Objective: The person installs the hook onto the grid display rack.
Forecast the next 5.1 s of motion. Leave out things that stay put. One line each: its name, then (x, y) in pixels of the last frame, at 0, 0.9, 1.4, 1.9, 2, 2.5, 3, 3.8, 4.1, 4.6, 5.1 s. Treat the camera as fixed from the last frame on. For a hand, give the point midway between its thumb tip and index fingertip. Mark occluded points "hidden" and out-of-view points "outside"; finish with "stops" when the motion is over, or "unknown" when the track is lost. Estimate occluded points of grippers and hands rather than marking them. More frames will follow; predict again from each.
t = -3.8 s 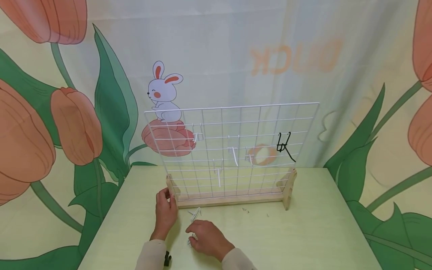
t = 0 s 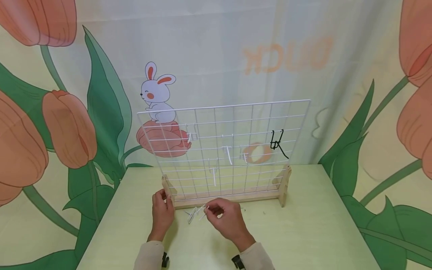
white wire hook: (200, 210) (219, 196) (231, 187) (248, 180) (250, 178) (258, 174) (260, 171) (257, 173) stops
right hand: (206, 203) (223, 192) (234, 187) (248, 176) (251, 175) (255, 171) (258, 167) (253, 170) (253, 172) (253, 173) (254, 176)

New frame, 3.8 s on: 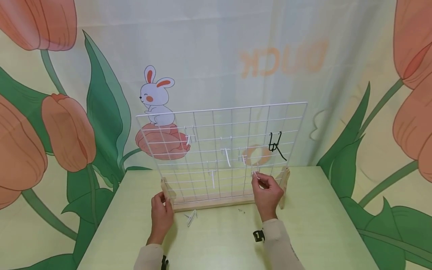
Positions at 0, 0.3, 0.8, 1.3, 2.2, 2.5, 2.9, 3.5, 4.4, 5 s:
right hand: (252, 172) (252, 174) (252, 175) (252, 178) (238, 195) (222, 203) (208, 209) (198, 212) (193, 212) (189, 211)

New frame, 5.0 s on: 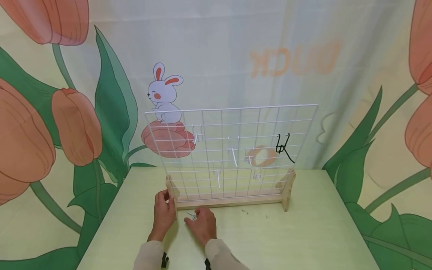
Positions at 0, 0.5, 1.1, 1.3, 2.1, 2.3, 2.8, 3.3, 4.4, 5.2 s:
white wire hook: (194, 215) (194, 214) (195, 218) (197, 220) (201, 221) (202, 221) (201, 221) (199, 222) (198, 224) (200, 218)
right hand: (192, 210) (195, 210) (199, 212) (201, 214) (209, 210) (209, 209) (207, 214) (204, 217) (204, 218) (204, 213)

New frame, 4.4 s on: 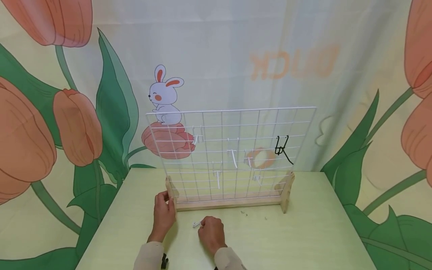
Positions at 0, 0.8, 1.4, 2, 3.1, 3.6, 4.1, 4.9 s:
white wire hook: (197, 225) (200, 219) (198, 212) (191, 198) (189, 179) (188, 179) (187, 180) (186, 184)
right hand: (203, 219) (203, 215) (201, 207) (195, 193) (192, 175) (191, 175) (190, 176) (189, 179)

